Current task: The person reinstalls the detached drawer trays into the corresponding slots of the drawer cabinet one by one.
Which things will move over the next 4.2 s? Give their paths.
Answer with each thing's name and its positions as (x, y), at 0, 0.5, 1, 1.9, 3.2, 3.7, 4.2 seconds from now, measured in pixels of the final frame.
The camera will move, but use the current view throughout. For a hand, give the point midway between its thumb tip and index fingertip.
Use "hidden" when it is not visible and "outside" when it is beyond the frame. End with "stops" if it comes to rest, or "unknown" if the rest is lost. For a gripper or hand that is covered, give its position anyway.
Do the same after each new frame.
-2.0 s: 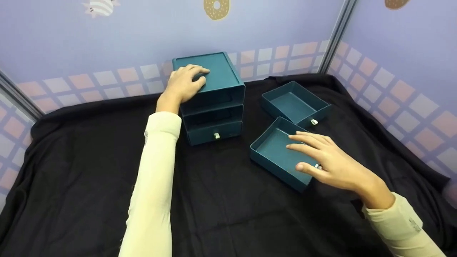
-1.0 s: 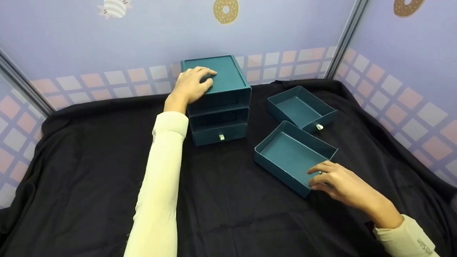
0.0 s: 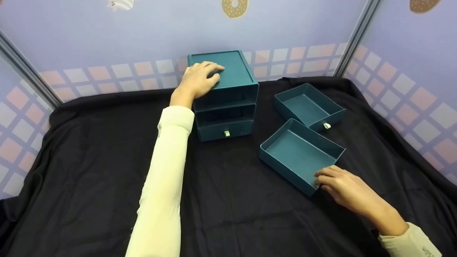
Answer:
teal drawer tray with pull tab: (301, 156) (301, 156) (295, 160) (287, 161) (247, 156) (236, 151) (234, 147)
right hand: (316, 181) (324, 169) (307, 175) (295, 181) (252, 180) (241, 174) (237, 168)

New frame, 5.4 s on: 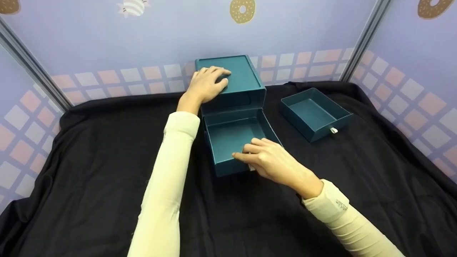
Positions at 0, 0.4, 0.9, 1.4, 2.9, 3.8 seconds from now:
teal drawer tray with pull tab: (241, 141) (239, 138) (236, 134) (235, 131) (230, 125) (231, 125)
right hand: (237, 154) (234, 148) (227, 140) (227, 135) (224, 119) (220, 132)

